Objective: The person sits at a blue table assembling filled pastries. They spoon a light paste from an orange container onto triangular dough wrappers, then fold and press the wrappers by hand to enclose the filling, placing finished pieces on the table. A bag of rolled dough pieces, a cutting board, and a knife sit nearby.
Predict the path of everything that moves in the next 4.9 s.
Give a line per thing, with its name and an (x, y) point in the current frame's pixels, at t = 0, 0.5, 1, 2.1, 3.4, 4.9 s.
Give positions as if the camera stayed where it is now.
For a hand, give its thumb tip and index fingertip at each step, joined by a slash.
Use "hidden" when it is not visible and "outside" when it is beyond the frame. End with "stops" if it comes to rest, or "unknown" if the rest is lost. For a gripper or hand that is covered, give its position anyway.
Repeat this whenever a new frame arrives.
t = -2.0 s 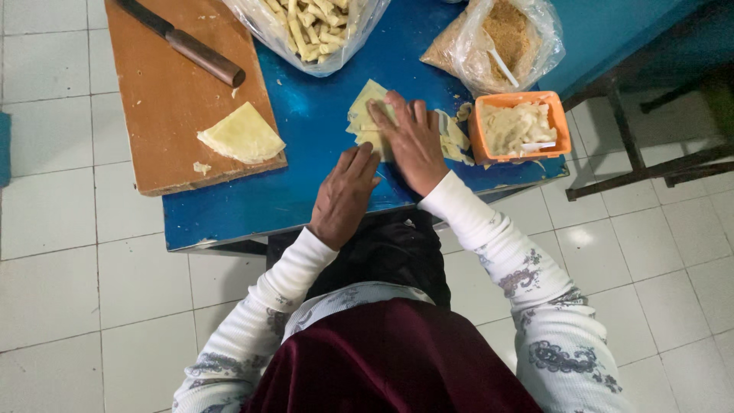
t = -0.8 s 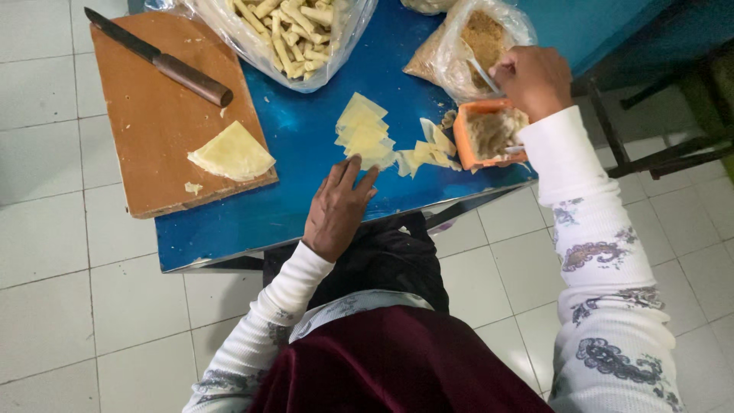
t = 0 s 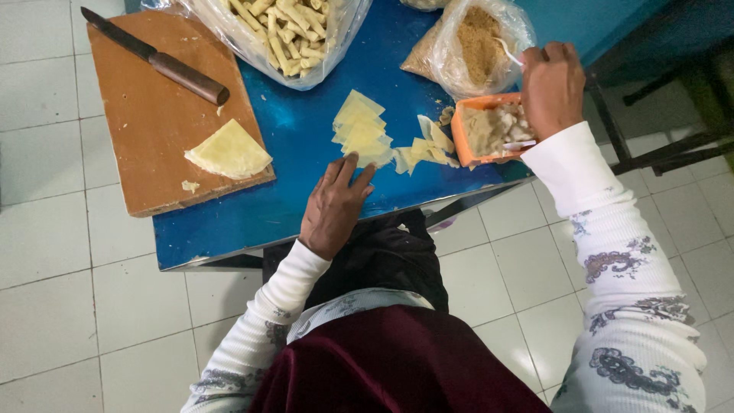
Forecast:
white plastic spoon: (508, 52) (488, 69) (485, 75) (393, 130) (407, 123) (489, 58)
left hand: (369, 190)/(373, 164) (366, 190)/(369, 164) (365, 190)/(369, 166) (347, 163)/(340, 159) (354, 161)/(351, 143) (367, 174)/(365, 147)
right hand: (530, 67)/(527, 65) (519, 79)/(513, 80) (515, 87)/(511, 82) (424, 132)/(421, 127) (441, 131)/(439, 127) (384, 161)/(382, 153)

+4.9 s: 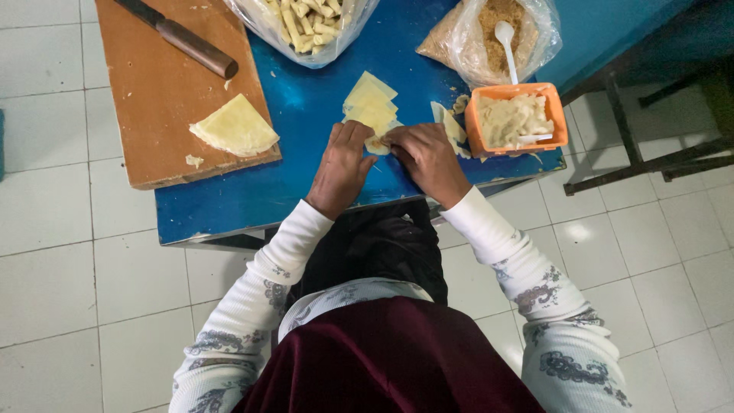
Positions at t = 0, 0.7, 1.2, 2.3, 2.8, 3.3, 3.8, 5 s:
white plastic spoon: (507, 46) (507, 46) (507, 46) (507, 46) (507, 46) (507, 46) hidden (507, 62)
pale yellow pastry wrapper: (378, 140) (376, 134) (374, 134) (376, 133) (371, 112) (372, 107) hidden hidden
left hand: (374, 161)/(374, 133) (365, 128)/(366, 130) (373, 137)/(369, 131) (364, 130)/(363, 127) (367, 161)/(373, 136) (373, 164)/(376, 139) (376, 162)/(382, 137) (356, 133)/(347, 122)
right hand: (392, 148)/(390, 140) (384, 132)/(382, 125) (380, 143)/(382, 133) (391, 141)/(382, 126) (392, 110)/(367, 85) (372, 109)/(364, 83) outside (525, 76)/(522, 73)

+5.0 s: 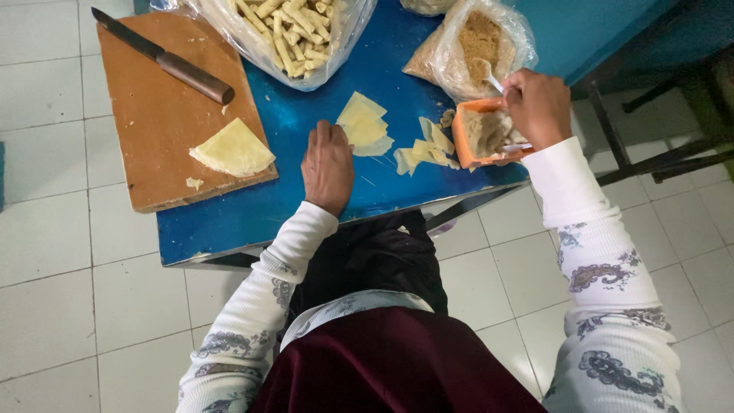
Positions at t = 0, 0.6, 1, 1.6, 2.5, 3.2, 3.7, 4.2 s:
white plastic spoon: (491, 77) (493, 70) (393, 126) (387, 139) (384, 144) (384, 144) (389, 147) (493, 50)
left hand: (350, 149)/(340, 139) (351, 149)/(346, 139) (348, 144)/(341, 132) (345, 145)/(340, 129) (340, 141)/(337, 124) (350, 151)/(345, 126) (348, 153)/(342, 142) (346, 146)/(341, 138)
right hand: (509, 89)/(506, 86) (515, 87)/(508, 81) (420, 130)/(411, 128) (419, 143)/(418, 139) (420, 161)/(411, 153) (411, 158)/(404, 145) (422, 165)/(406, 149) (506, 67)/(502, 54)

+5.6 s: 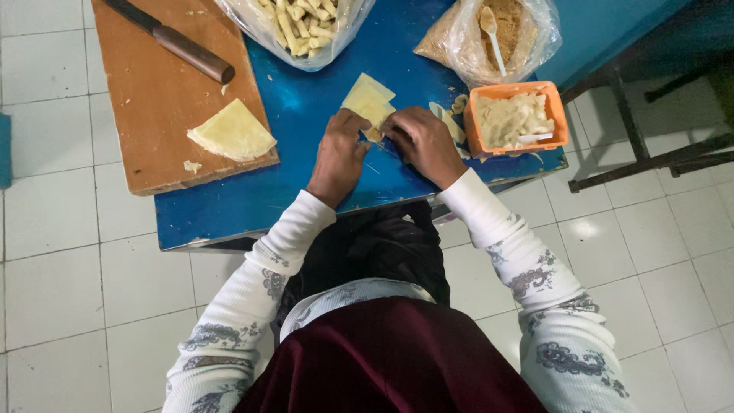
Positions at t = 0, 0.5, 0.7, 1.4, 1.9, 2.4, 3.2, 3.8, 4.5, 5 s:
pale yellow pastry wrapper: (374, 132) (375, 120) (372, 121) (371, 124) (368, 123) (364, 122) (368, 119) (374, 104) (381, 111) (390, 155)
left hand: (367, 148)/(368, 126) (366, 125)/(367, 123) (360, 117)/(363, 116) (366, 122)/(365, 115) (361, 117)/(360, 118) (343, 125)/(346, 123) (362, 132)/(359, 113) (365, 150)/(369, 128) (374, 121)/(372, 98) (381, 151)/(383, 148)
right hand: (387, 132)/(390, 124) (382, 116)/(386, 114) (381, 118)/(379, 113) (376, 123)/(379, 116) (375, 125)/(378, 117) (374, 126)/(376, 120) (390, 129)/(377, 113) (388, 99)/(366, 70) (392, 109)/(387, 76) (499, 141)/(495, 126)

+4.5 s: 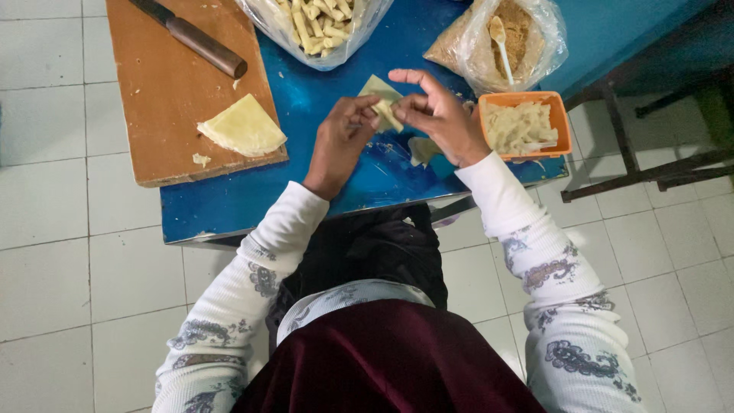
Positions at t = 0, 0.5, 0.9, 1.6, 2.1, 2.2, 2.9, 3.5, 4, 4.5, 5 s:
pale yellow pastry wrapper: (387, 114) (394, 157) (402, 167) (400, 172) (403, 178) (404, 178) (401, 180) (399, 180) (395, 181) stops
left hand: (379, 123)/(378, 100) (386, 153)/(387, 150) (393, 163)/(393, 158) (392, 170)/(391, 165) (394, 175)/(397, 168) (395, 176)/(397, 168) (391, 180)/(397, 169) (394, 185)/(392, 174) (395, 188)/(392, 177) (394, 189)/(396, 176) (393, 190)/(391, 180)
right hand: (398, 112)/(394, 79) (502, 148)/(499, 132) (511, 165)/(518, 152) (423, 186)/(408, 163) (426, 188)/(424, 174) (414, 194)/(415, 174) (410, 194)/(418, 179) (409, 195)/(413, 175) (406, 193)/(408, 184) (402, 192)/(408, 178) (405, 194)/(409, 184)

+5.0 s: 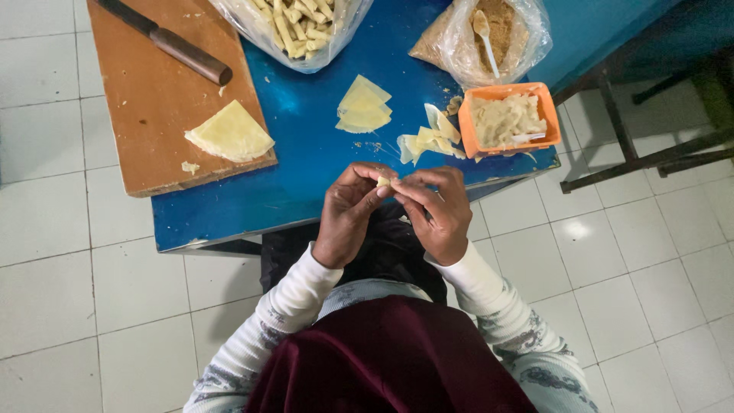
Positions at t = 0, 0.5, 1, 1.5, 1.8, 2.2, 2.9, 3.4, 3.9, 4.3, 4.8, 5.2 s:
white plastic spoon: (485, 38) (485, 38) (483, 37) (482, 36) (479, 38) (497, 26) (496, 47) (501, 53) (397, 97) (379, 113) (388, 112) (516, 46)
pale yellow pastry wrapper: (385, 182) (387, 158) hidden hidden hidden hidden hidden hidden hidden hidden hidden hidden
left hand: (385, 189)/(383, 179) (374, 187)/(365, 156) (358, 199)/(331, 162) (388, 196)/(353, 150) (395, 185)/(357, 140) (422, 150)/(409, 142) (348, 139)/(337, 123) (351, 136)/(332, 125) (350, 130)/(334, 119) (348, 120)/(343, 116) (350, 124)/(345, 110) (357, 131)/(356, 109)
right hand: (398, 193)/(400, 182) (395, 161)/(414, 137) outside (484, 54)/(499, 51) (484, 49)/(503, 43) (514, 31)/(517, 29) (515, 54)/(519, 57) (523, 55)/(529, 57) (426, 99)/(426, 97) (403, 113)/(407, 111) (414, 110)/(416, 110) (545, 53)/(534, 59)

